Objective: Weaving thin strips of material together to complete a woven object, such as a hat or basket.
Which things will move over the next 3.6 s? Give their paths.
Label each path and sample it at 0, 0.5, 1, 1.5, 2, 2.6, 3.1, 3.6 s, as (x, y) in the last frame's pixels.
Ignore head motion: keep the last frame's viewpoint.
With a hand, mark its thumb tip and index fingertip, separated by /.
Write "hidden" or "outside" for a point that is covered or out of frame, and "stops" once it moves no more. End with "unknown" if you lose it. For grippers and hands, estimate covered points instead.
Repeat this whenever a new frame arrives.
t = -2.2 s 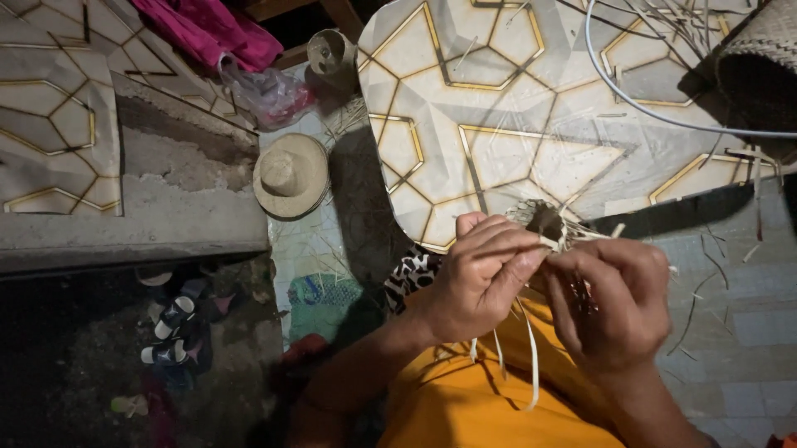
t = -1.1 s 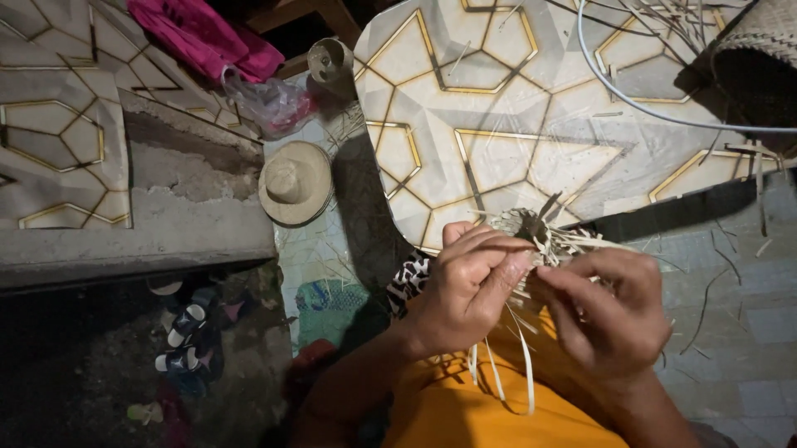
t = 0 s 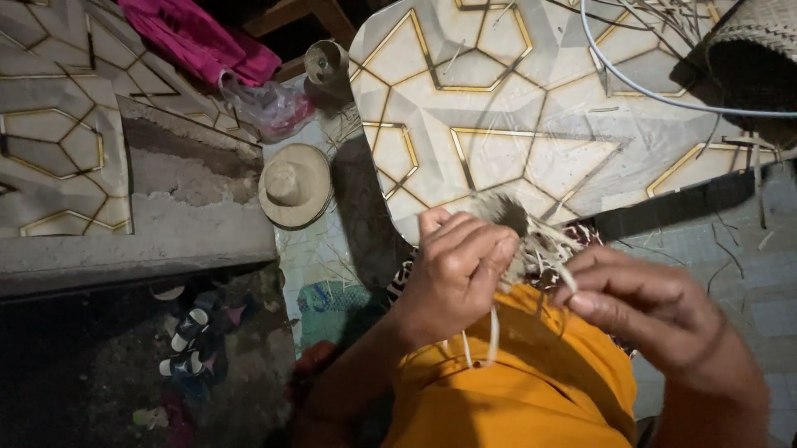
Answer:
small unfinished woven straw basket: (513, 236) (527, 283) (527, 289) (526, 290) (525, 287) (517, 281) (514, 280) (529, 236)
left hand: (507, 247)/(514, 254) (523, 269)/(530, 269) (525, 268)/(526, 286) (525, 267)/(523, 285) (525, 266)/(532, 271) (519, 261)/(528, 265) (519, 254)/(516, 269) (513, 242)/(525, 242)
right hand: (574, 303)/(555, 297) (578, 261)/(577, 250) (578, 259)/(584, 255) (575, 265)/(578, 255) (567, 264)/(570, 255) (543, 270)/(544, 260) (536, 269)/(541, 255) (527, 253)/(534, 243)

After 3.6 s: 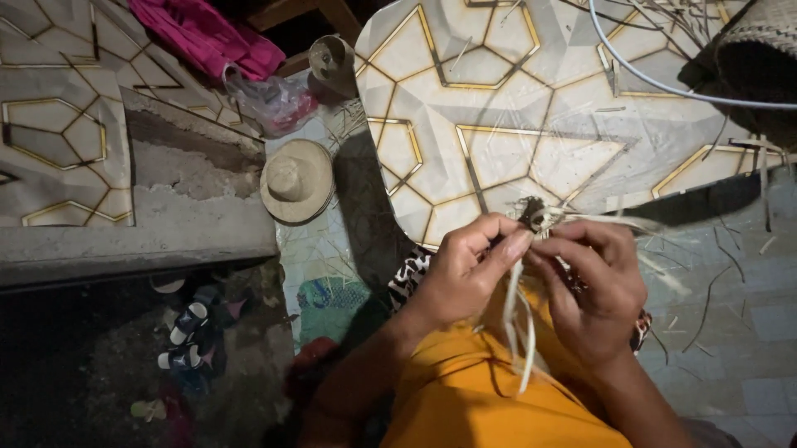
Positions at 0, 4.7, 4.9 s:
small unfinished woven straw basket: (538, 234) (465, 171) (465, 171)
left hand: (522, 239)/(533, 239) (427, 185)/(419, 164) (437, 197)/(420, 168)

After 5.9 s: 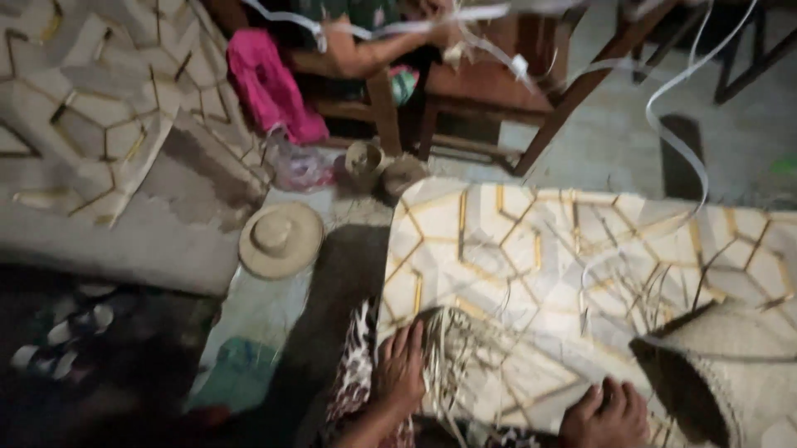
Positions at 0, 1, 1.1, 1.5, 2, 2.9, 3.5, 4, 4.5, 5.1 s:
left hand: (418, 364)/(419, 324) (414, 367)/(420, 323) (413, 367)/(420, 323) (414, 365)/(420, 323) (412, 368)/(418, 324) (367, 289)/(373, 301) (365, 288)/(374, 309) (367, 289)/(376, 308) stops

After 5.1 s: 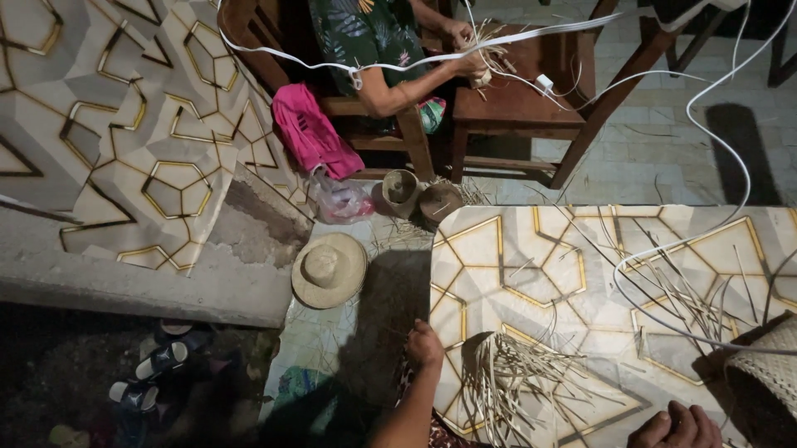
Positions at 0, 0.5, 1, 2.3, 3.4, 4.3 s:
small unfinished woven straw basket: (503, 371) (503, 371) (503, 371) (520, 389) (527, 399) (516, 411)
left hand: (417, 321)/(427, 335) (417, 321)/(429, 336) (418, 323)/(427, 336) (496, 373)/(501, 351) (499, 393)/(499, 372) (496, 389)/(497, 382)
right hand: (667, 411)/(677, 402) (667, 412)/(678, 403) (670, 416)/(679, 405) (672, 430)/(681, 421) outside outside

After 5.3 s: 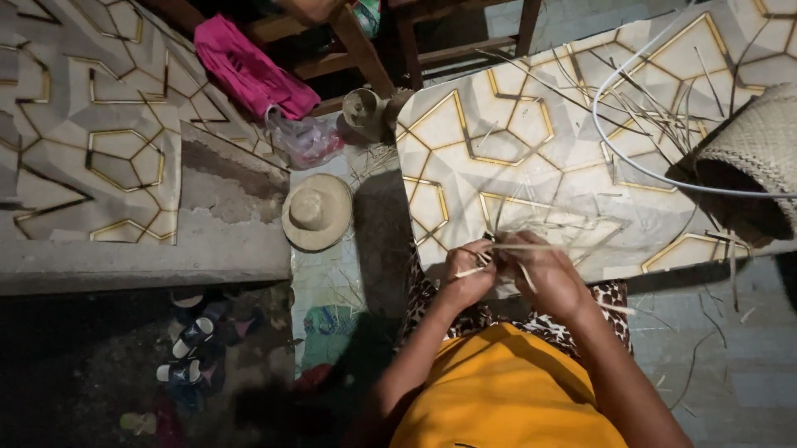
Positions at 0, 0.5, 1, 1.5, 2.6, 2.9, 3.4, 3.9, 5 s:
small unfinished woven straw basket: (503, 258) (489, 248) (494, 246) (503, 240) (513, 247) (515, 250) (514, 254) (511, 253) (499, 245)
left hand: (498, 262)/(503, 251) (474, 225)/(477, 248) (491, 225)/(485, 248) (494, 234)/(488, 261) (491, 246)/(506, 250) (507, 267)/(513, 259) (505, 250)/(503, 270) (495, 241)/(508, 261) (497, 248)/(494, 233)
right hand: (502, 256)/(500, 263) (502, 258)/(506, 248) (504, 250)/(512, 233) (521, 241)/(533, 233) (508, 243)/(514, 253) (511, 245)/(516, 258) (522, 244)/(519, 247) (513, 247)/(514, 256) (519, 270)/(507, 276)

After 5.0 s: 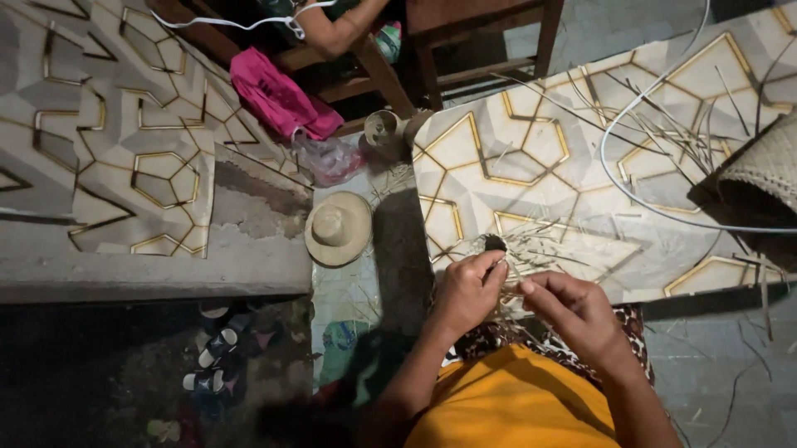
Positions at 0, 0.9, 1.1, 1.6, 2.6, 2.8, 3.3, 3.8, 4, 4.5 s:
small unfinished woven straw basket: (508, 264) (519, 313) (520, 319) (522, 325) (541, 320) stops
left hand: (506, 266)/(503, 252) (524, 294)/(520, 283) (531, 299)/(526, 293) (528, 302)/(534, 298) (529, 284)/(541, 274) (530, 289)/(543, 276) stops
right hand: (526, 289)/(516, 295) (531, 278)/(532, 282) (533, 287)/(531, 291) (536, 296)/(536, 301) (564, 301)/(560, 299) (576, 303)/(569, 300) (567, 304)/(567, 299) (562, 303)/(564, 300) (559, 301)/(558, 299) (557, 298)/(553, 300)

